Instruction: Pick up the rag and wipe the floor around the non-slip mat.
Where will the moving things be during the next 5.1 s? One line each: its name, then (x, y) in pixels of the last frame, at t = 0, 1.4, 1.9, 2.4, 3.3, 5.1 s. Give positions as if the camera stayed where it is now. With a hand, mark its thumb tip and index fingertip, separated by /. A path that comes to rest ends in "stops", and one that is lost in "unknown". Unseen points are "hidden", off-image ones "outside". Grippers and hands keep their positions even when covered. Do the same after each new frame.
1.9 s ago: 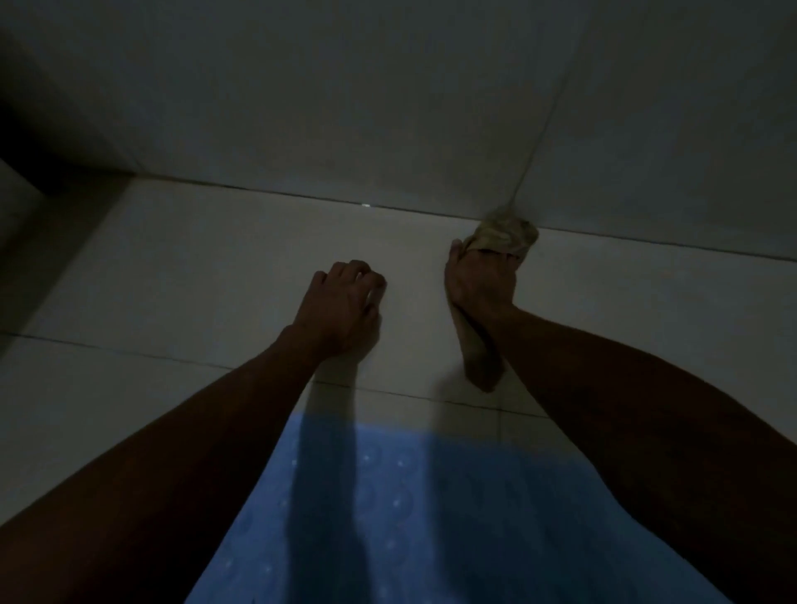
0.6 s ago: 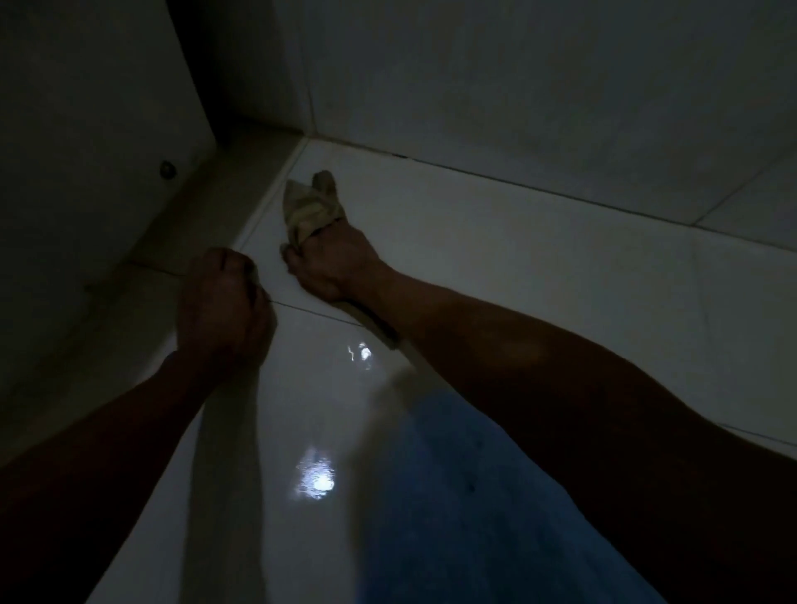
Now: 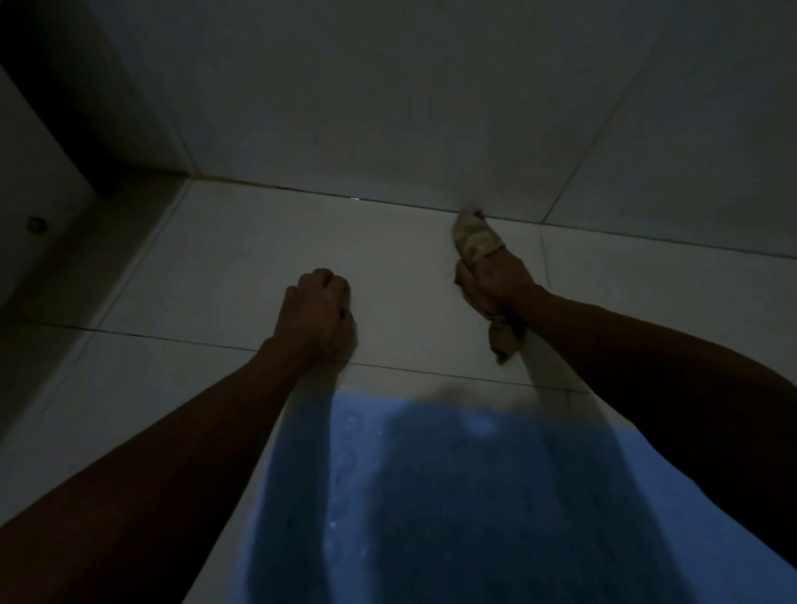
tan cleaning rag: (479, 248) (218, 306) (32, 447) (260, 363) (41, 496) outside
left hand: (345, 314)/(339, 289) (134, 416)/(114, 373) outside (64, 507)/(47, 478) outside outside
right hand: (458, 265)/(473, 240) (160, 341)/(202, 298) outside/(19, 440) (235, 407)/(250, 410) outside/(24, 470) outside

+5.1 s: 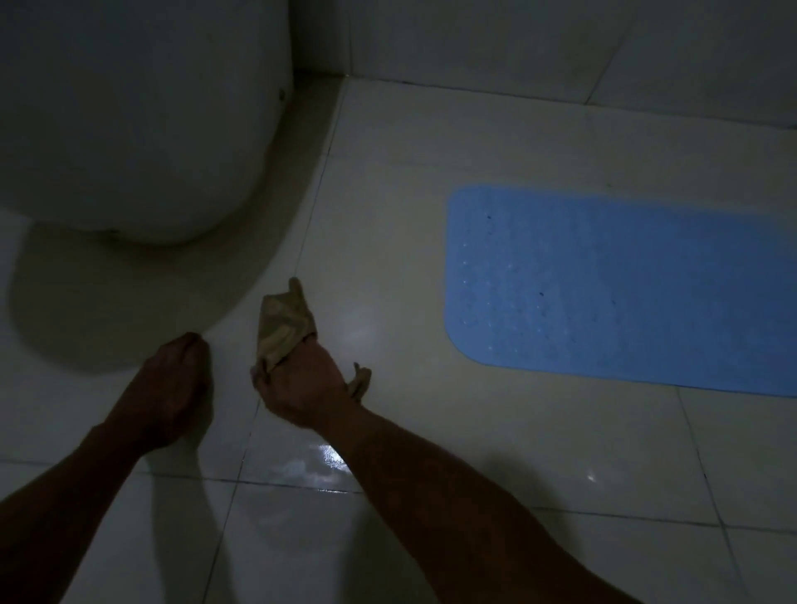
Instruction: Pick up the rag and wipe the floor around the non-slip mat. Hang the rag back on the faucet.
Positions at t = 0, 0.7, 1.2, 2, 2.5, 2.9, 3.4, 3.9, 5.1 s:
tan cleaning rag: (285, 329) (436, 359) (279, 416) (598, 414) (703, 442) (741, 511) outside hidden hidden
left hand: (201, 381)/(190, 359) (274, 375)/(266, 346) (218, 379)/(223, 343) (476, 420)/(464, 386) (630, 405)/(656, 378) (717, 486)/(705, 477) unknown
right hand: (265, 368)/(281, 342) (398, 378)/(412, 376) (258, 465)/(272, 410) (569, 440)/(595, 387) (664, 471)/(697, 422) (749, 527)/(743, 508) outside unknown

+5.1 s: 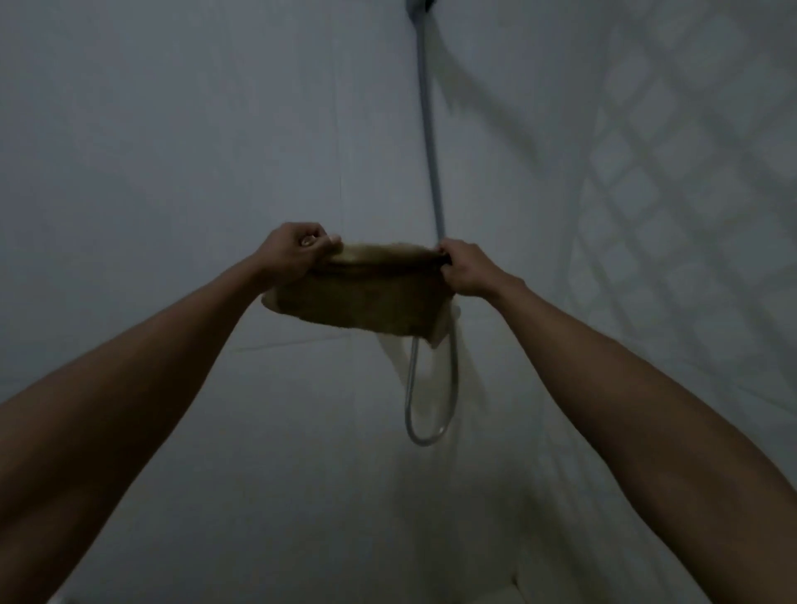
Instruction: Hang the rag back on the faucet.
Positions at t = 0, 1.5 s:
tan cleaning rag: (364, 289) (378, 306)
left hand: (338, 236)/(336, 253) (365, 335)/(359, 329)
right hand: (446, 267)/(432, 262) (391, 302)/(394, 298)

